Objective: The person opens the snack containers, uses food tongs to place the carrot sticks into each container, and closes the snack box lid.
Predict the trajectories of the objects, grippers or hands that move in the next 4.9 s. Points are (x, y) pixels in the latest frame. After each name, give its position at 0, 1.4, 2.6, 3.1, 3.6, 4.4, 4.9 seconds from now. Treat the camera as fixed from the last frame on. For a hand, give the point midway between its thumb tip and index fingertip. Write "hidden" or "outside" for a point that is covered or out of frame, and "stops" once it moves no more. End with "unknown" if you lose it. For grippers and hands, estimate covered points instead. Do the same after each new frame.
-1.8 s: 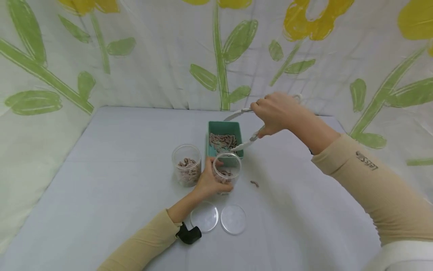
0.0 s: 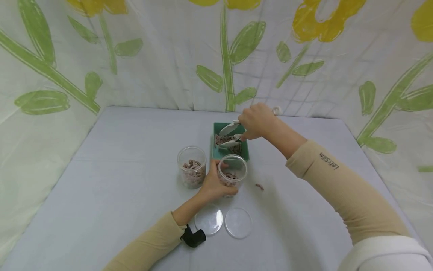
white-tipped metal tongs: (239, 130) (247, 131) (247, 135) (249, 134) (255, 135) (276, 146) (272, 164)
bunch of brownish snack sticks: hidden hidden (225, 141) (223, 138) (225, 137) (232, 141) (228, 161)
right hand: (243, 135) (248, 133) (252, 141) (255, 139) (262, 139) (290, 153) (286, 166)

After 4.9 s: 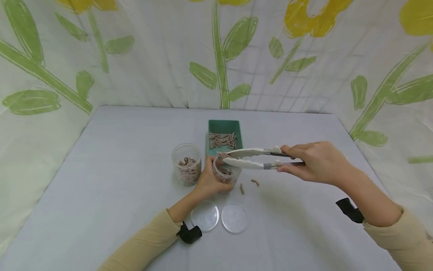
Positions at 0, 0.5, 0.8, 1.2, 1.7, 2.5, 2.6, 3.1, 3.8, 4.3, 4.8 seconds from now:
white-tipped metal tongs: (266, 159) (266, 160) (267, 160) (275, 148) (285, 147) (265, 157) (265, 157) (262, 160) (261, 163) stops
bunch of brownish snack sticks: (223, 157) (223, 159) (223, 160) (225, 171) hidden hidden hidden hidden hidden hidden hidden
right hand: (279, 161) (278, 161) (279, 161) (285, 154) (290, 152) (268, 160) (267, 160) (261, 162) (260, 164) (261, 168) (263, 171)

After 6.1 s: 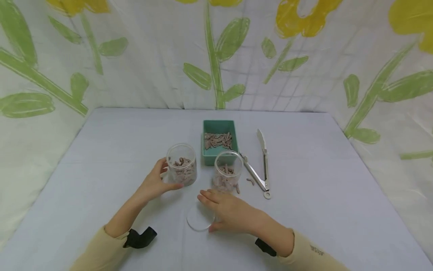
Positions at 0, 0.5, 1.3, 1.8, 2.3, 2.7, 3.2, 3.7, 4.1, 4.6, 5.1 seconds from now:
clear plastic jar: (181, 164) (181, 164) (182, 166) (179, 170) (191, 183) (203, 196) (208, 203) (208, 209) (207, 216) (209, 205) (209, 202)
clear round lid: (201, 215) (200, 216) (200, 214) (218, 207) (229, 199) (223, 197) (219, 200) (220, 209) (220, 215) (219, 203) (220, 199)
left hand: (173, 172) (177, 167) (181, 165) (179, 167) (190, 184) (201, 199) (206, 206) (206, 214) (208, 221) (206, 210) (207, 206)
right hand: (200, 214) (197, 215) (196, 214) (213, 204) (227, 197) (219, 195) (215, 200) (216, 209) (216, 215) (216, 204) (216, 198)

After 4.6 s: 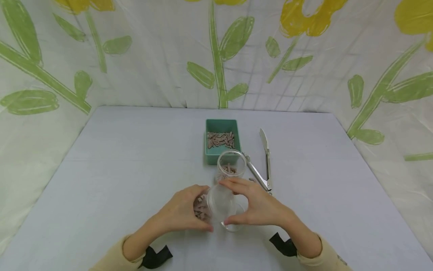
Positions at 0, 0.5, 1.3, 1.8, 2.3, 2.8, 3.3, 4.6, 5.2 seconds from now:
clear plastic jar: (211, 204) (212, 201) (213, 202) (215, 203) (214, 202) (200, 182) (196, 175) (193, 168) (193, 168)
clear round lid: (221, 202) (223, 198) (224, 199) (224, 200) (222, 199) (203, 177) (197, 169) (193, 159) (193, 159)
clear round lid: (232, 221) (232, 221) (232, 221) (232, 221) (232, 221) (232, 221) (232, 216) (235, 210) (262, 188)
left hand: (208, 209) (209, 204) (210, 206) (210, 207) (210, 204) (200, 185) (196, 175) (194, 163) (220, 190)
right hand: (218, 203) (219, 197) (219, 199) (219, 200) (220, 197) (229, 193) (227, 211) (232, 207) (258, 186)

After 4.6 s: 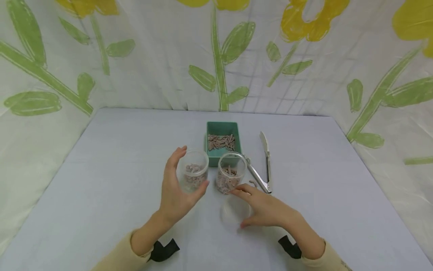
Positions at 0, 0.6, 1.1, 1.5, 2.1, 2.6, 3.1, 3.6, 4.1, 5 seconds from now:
clear plastic jar: (231, 172) (231, 172) (231, 173) (232, 171) (237, 184) (245, 198) (246, 211) (244, 197) (242, 193) (241, 185)
clear round lid: (235, 212) (263, 190) (266, 171) (260, 171) (263, 175) (263, 191) (268, 198) (261, 189) (257, 187) (248, 181)
left hand: (195, 165) (221, 192) (222, 178) (228, 178) (233, 187) (238, 203) (241, 211) (237, 204) (233, 199) (231, 195)
right hand: (232, 209) (259, 188) (264, 171) (260, 173) (261, 174) (262, 191) (267, 197) (259, 189) (252, 187) (245, 181)

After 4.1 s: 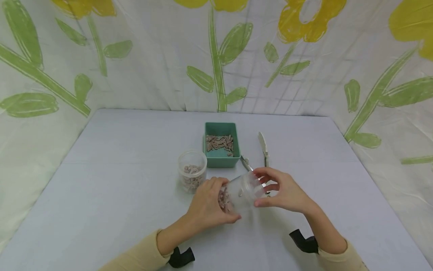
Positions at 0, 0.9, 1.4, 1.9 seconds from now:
clear plastic jar: (240, 193) (239, 186) (239, 180) (233, 180)
clear round lid: (255, 188) (247, 182) (242, 174) (236, 170)
left hand: (232, 199) (229, 196) (232, 186) (225, 185)
right hand: (250, 187) (243, 182) (238, 175) (233, 168)

